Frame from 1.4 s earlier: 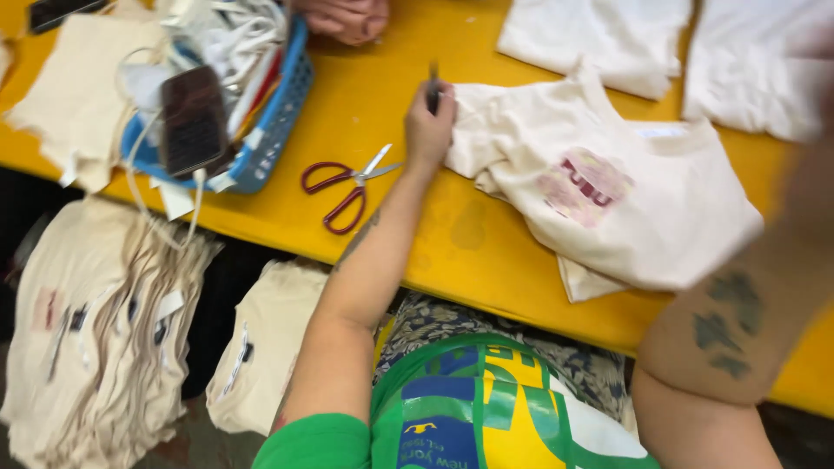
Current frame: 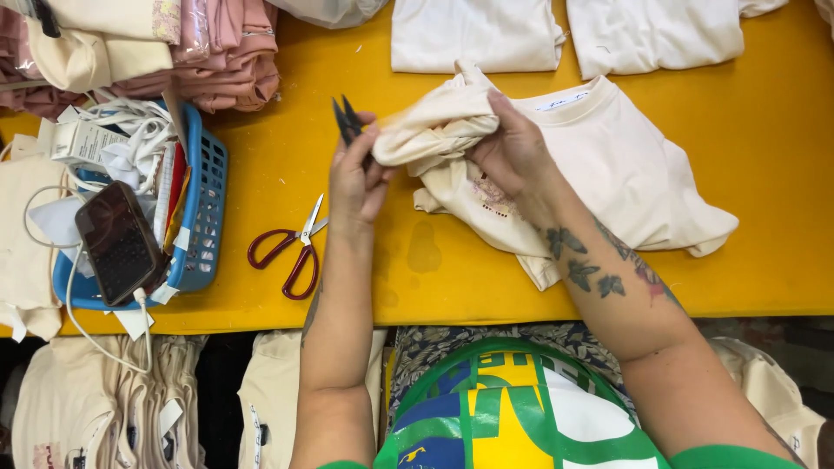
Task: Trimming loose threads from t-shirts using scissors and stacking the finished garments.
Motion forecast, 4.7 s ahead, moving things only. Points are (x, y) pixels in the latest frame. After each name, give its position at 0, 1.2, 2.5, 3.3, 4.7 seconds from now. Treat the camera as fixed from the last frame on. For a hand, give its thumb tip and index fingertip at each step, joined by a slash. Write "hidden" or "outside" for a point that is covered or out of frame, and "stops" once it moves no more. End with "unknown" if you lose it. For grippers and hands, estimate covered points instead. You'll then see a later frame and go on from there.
black thread snips: (351, 128) (414, 155) (417, 149) (407, 147) (414, 155)
left hand: (374, 131)/(371, 119) (415, 159)/(414, 133) (414, 158)/(414, 128) (410, 157)/(404, 124) (420, 160)/(415, 130)
right hand: (487, 92)/(457, 84) (454, 128)/(456, 130) (447, 135)/(447, 134) (454, 128)/(454, 126) (435, 149)/(443, 129)

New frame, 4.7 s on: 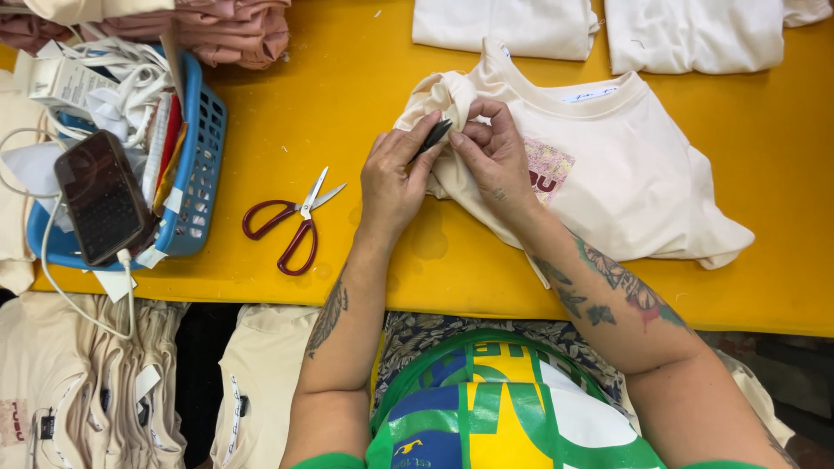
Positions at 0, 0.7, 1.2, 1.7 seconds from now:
black thread snips: (433, 137) (346, 122) (349, 136) (349, 136)
left hand: (440, 143)/(438, 110) (366, 126)/(341, 92) (298, 245)/(282, 221) (291, 230)/(267, 228)
right hand: (454, 133)/(465, 113) (449, 127)/(447, 122) (455, 132)/(463, 124) (448, 137)/(457, 117)

